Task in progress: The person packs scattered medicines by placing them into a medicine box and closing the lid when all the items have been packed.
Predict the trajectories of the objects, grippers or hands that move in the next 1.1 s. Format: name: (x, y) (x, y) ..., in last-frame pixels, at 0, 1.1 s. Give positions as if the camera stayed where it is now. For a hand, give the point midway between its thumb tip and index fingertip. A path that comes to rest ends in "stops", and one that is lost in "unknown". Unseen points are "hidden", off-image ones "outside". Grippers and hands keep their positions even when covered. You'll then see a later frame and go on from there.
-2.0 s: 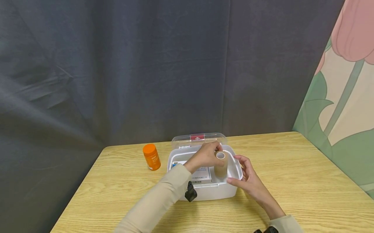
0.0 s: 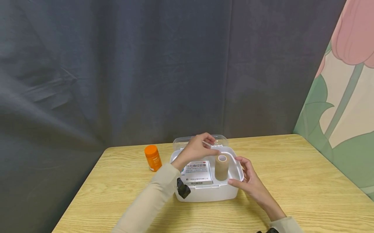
left hand: (222, 148) (203, 137)

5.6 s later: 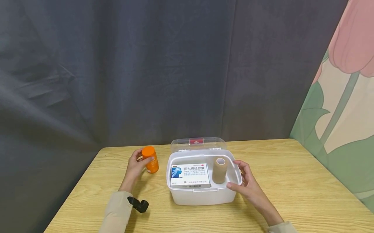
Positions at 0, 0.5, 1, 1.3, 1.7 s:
orange medicine bottle: (150, 160) (149, 156) (150, 145) (158, 141) (174, 137)
left hand: (153, 154) (152, 150) (152, 140) (161, 135) (178, 131)

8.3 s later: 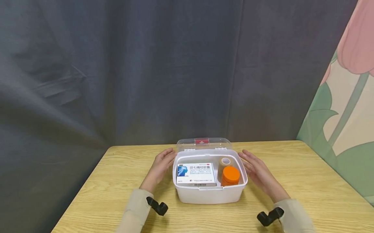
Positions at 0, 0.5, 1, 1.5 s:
right hand: (248, 152) (239, 145) (236, 145) (236, 143)

